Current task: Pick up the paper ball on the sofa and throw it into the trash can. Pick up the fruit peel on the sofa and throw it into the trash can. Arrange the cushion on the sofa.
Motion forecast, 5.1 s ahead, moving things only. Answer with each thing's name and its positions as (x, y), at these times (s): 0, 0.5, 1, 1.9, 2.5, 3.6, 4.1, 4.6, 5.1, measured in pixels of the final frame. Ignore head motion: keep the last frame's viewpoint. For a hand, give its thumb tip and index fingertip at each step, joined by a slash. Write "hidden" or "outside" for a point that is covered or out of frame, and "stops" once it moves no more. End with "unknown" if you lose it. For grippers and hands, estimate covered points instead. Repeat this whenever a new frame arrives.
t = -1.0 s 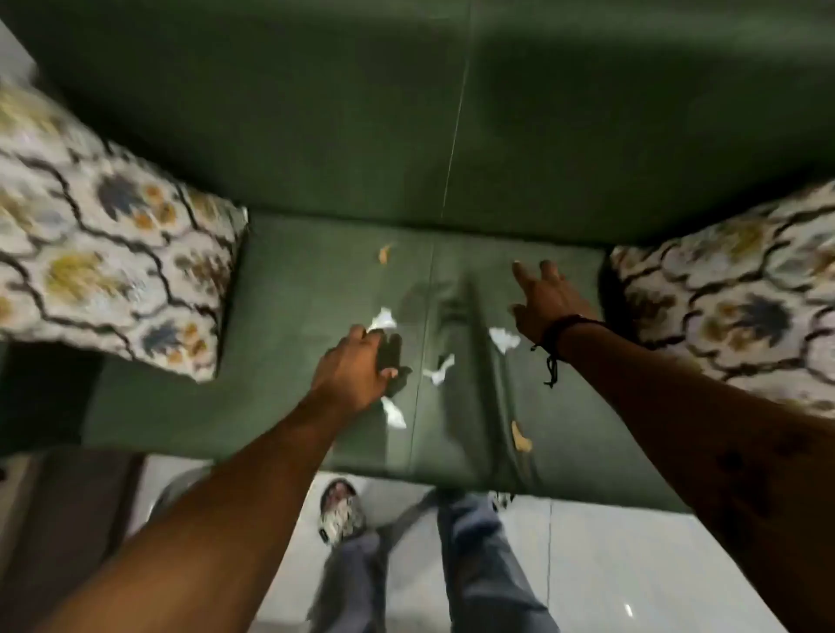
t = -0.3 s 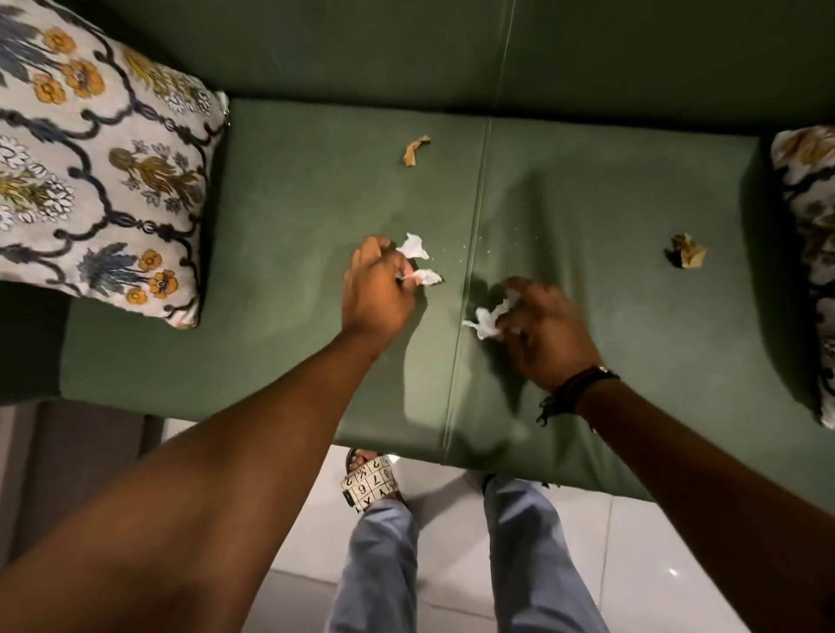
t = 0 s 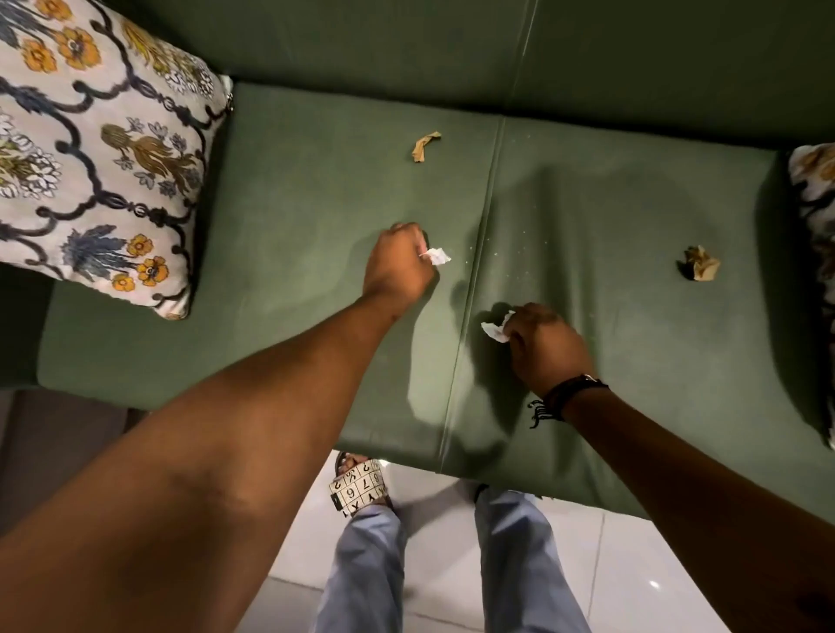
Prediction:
crumpled white paper: (437, 257) (249, 410) hidden hidden hidden hidden hidden hidden hidden
crumpled white paper: (359, 315) (258, 445) hidden hidden hidden hidden hidden hidden hidden
crumpled white paper: (496, 330) (282, 428) hidden hidden hidden hidden hidden hidden hidden
flat yellow fruit peel: (606, 434) (606, 434) hidden hidden (652, 292) hidden hidden hidden hidden
floral cushion: (91, 150) (91, 150) (91, 150) (91, 150) (91, 150) (91, 150) (91, 150) (124, 100) (277, 29)
left hand: (420, 260)/(423, 261) (259, 417)/(243, 424) (149, 501)/(151, 494) (484, 241)/(483, 235) (429, 158)/(424, 161) (156, 498)/(160, 498) outside outside outside
right hand: (504, 326)/(506, 330) (345, 427)/(332, 420) (192, 497)/(192, 492) (623, 393)/(616, 389) (649, 293)/(645, 288) (154, 494)/(164, 486) (63, 126)/(78, 104) outside (220, 50)/(284, 5)

